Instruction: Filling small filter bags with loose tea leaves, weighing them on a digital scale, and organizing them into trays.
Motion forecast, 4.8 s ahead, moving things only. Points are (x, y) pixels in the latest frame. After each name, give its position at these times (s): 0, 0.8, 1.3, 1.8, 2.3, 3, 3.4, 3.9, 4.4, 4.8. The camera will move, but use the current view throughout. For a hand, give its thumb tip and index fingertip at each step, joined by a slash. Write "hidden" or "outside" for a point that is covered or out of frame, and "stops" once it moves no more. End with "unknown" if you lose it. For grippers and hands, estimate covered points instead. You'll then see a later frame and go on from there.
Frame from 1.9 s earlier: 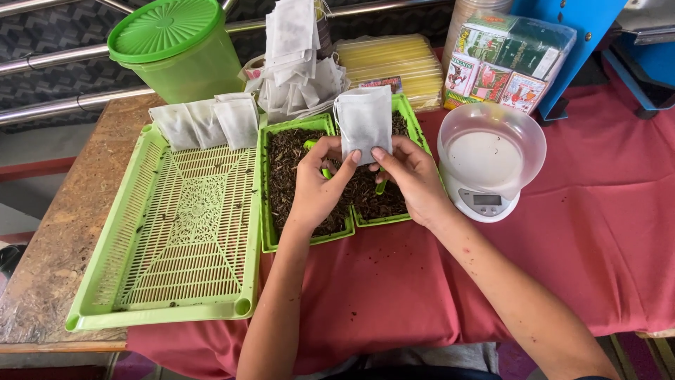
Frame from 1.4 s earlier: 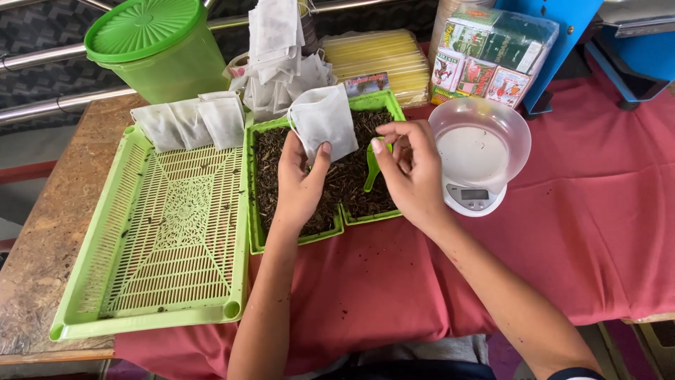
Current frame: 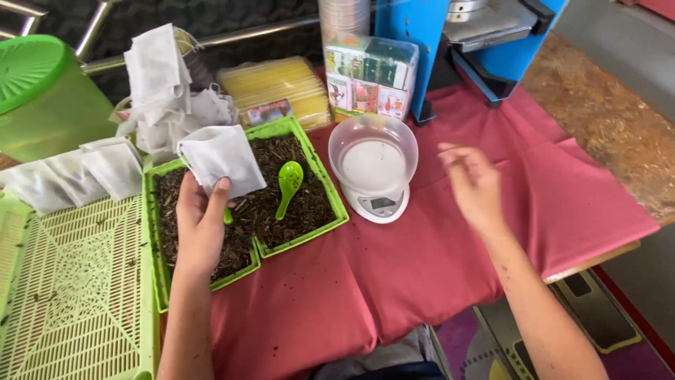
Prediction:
white filter tea bag: (224, 161) (215, 160) (217, 162) (231, 168) (363, 130) stops
left hand: (221, 180)/(219, 170) (213, 177)/(217, 168) (218, 181)/(220, 171) (231, 184)/(230, 167) (349, 123)/(340, 117) (327, 113)/(330, 114) (286, 152)/(311, 153) (288, 157)/(315, 161) (293, 159)/(318, 162) (294, 158)/(318, 161)
right hand: (447, 158)/(442, 157) (470, 127)/(439, 139) (469, 125)/(438, 138) (456, 125)/(430, 130) (372, 122)/(379, 130) (422, 112)/(420, 109) (450, 124)/(442, 119) (440, 124)/(434, 119) stops

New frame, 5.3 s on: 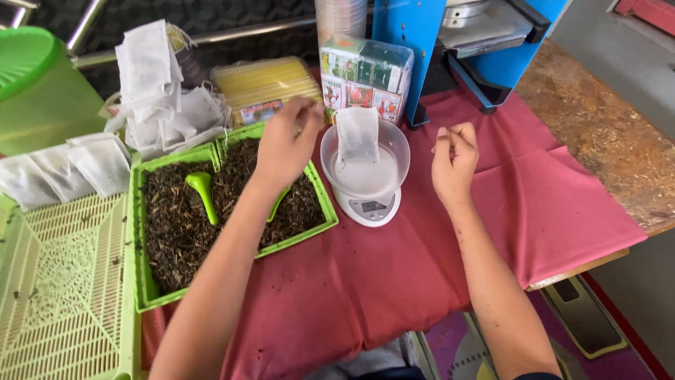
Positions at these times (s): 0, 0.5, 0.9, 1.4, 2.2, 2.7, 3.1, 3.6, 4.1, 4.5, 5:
white filter tea bag: (358, 135) (361, 129) (364, 110) (250, 175) (202, 145) (172, 148) (161, 149) (154, 148) (111, 151) (103, 165) (102, 166)
green plastic spoon: (277, 203) (277, 203) (277, 203) (277, 203) (277, 203) (277, 203) (273, 178) (268, 173) (274, 159) (268, 165) (237, 147)
left hand: (320, 105)/(324, 111) (343, 102)/(341, 108) (350, 91)/(345, 91) (211, 139)/(220, 139) (215, 178)/(207, 155) (195, 171)/(195, 161) (167, 166)/(166, 156) (162, 163)/(166, 152) (129, 165)/(123, 156) (116, 172)/(119, 176) (118, 174)/(120, 176)
right hand: (443, 128)/(434, 152) (450, 128)/(439, 148) (469, 126)/(452, 145) (274, 207)/(292, 151) (246, 167)/(253, 156) (258, 181)/(235, 179) (268, 208)/(264, 207) (256, 167)/(262, 158) (268, 155)/(282, 166) (260, 165)/(256, 153) (228, 152)/(227, 146)

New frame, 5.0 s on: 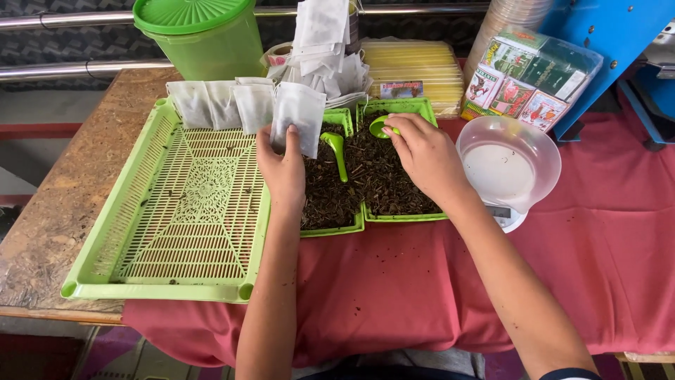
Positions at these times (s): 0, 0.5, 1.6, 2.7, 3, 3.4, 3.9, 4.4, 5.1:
green plastic spoon: (385, 128) (382, 123) (385, 133) (390, 152) (400, 143) (408, 145) (384, 145) (377, 148) (395, 152)
right hand: (388, 130)/(385, 125) (398, 125)/(393, 121) (407, 126)/(399, 129) (420, 130)/(410, 138) (432, 124)/(422, 131) (435, 124)/(427, 132) (409, 131)/(398, 138) (400, 137)/(389, 142) (421, 130)/(412, 140)

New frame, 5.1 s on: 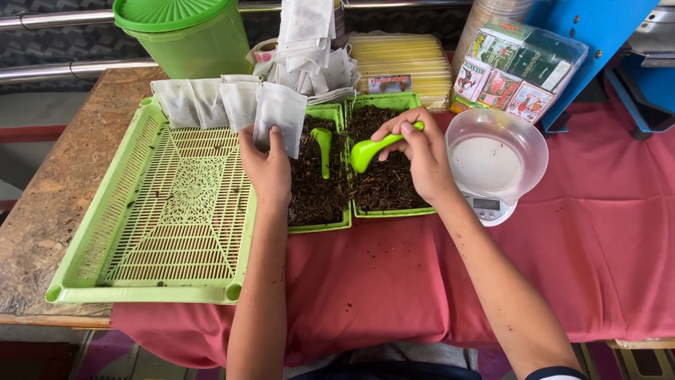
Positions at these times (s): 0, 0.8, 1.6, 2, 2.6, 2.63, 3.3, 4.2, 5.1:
white filter tea bag: (280, 120) (282, 119) (336, 124) (325, 131) (347, 144) (348, 142) (337, 129) (342, 141) (347, 132)
green plastic spoon: (379, 147) (363, 162) (397, 148) (399, 141) (402, 125) (400, 124) (403, 131) (422, 116) (398, 94)
left hand: (269, 129)/(269, 132) (271, 129)/(270, 132) (322, 137)/(319, 127) (305, 134)/(292, 124) (323, 138)/(317, 131) (324, 138)/(319, 130) (320, 139)/(318, 130) (324, 141)/(323, 133) (329, 142)/(330, 132)
right hand: (407, 123)/(398, 134) (389, 135)/(383, 144) (411, 122)/(414, 132) (439, 111)/(422, 128) (440, 113)/(423, 119) (430, 118)/(415, 121) (420, 126)/(411, 124) (469, 102)/(446, 113) (442, 117)/(426, 100)

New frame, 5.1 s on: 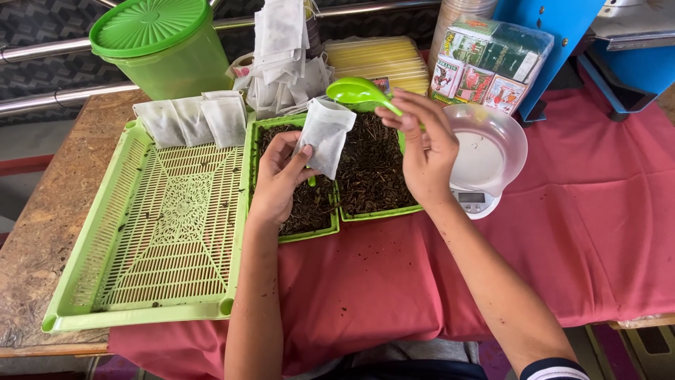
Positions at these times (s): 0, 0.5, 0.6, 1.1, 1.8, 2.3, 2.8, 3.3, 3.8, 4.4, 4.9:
white filter tea bag: (324, 137) (316, 130) (320, 134) (336, 161) (360, 150) (447, 130) (465, 122) (484, 116) (479, 119) (479, 107) (468, 124)
green plastic spoon: (368, 96) (379, 147) stops
left hand: (307, 148)/(308, 138) (303, 145)/(299, 137) (306, 148)/(304, 141) (311, 150)/(318, 148) (352, 134)/(346, 118) (450, 105)/(445, 99) (462, 98)/(462, 95) (485, 88)/(484, 85) (478, 96)/(478, 93) (476, 102)/(462, 111) (460, 104)/(445, 80)
right hand: (408, 115)/(391, 100) (385, 120)/(390, 106) (370, 127)/(376, 102) (354, 144)/(356, 144) (507, 200)/(530, 183) (476, 202)/(500, 175) (494, 200)/(519, 174) (473, 204)/(498, 172) (508, 110)/(523, 85) (507, 92)/(506, 98) (525, 96)/(527, 86)

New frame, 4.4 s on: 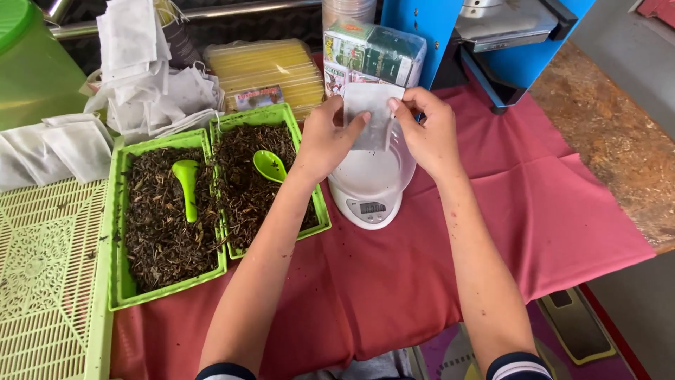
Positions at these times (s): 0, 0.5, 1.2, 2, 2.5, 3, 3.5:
white filter tea bag: (370, 116) (364, 134) stops
left hand: (363, 113)/(351, 123) (349, 116)/(331, 91) (341, 102)/(335, 97) (343, 106)/(337, 103) (341, 107)/(337, 104) (352, 113)/(345, 101) (347, 113)/(342, 109)
right hand: (392, 101)/(392, 108) (408, 105)/(407, 95) (425, 98)/(418, 95) (422, 99)/(415, 99) (416, 100)/(408, 104) (419, 101)/(413, 103) (423, 99)/(414, 104)

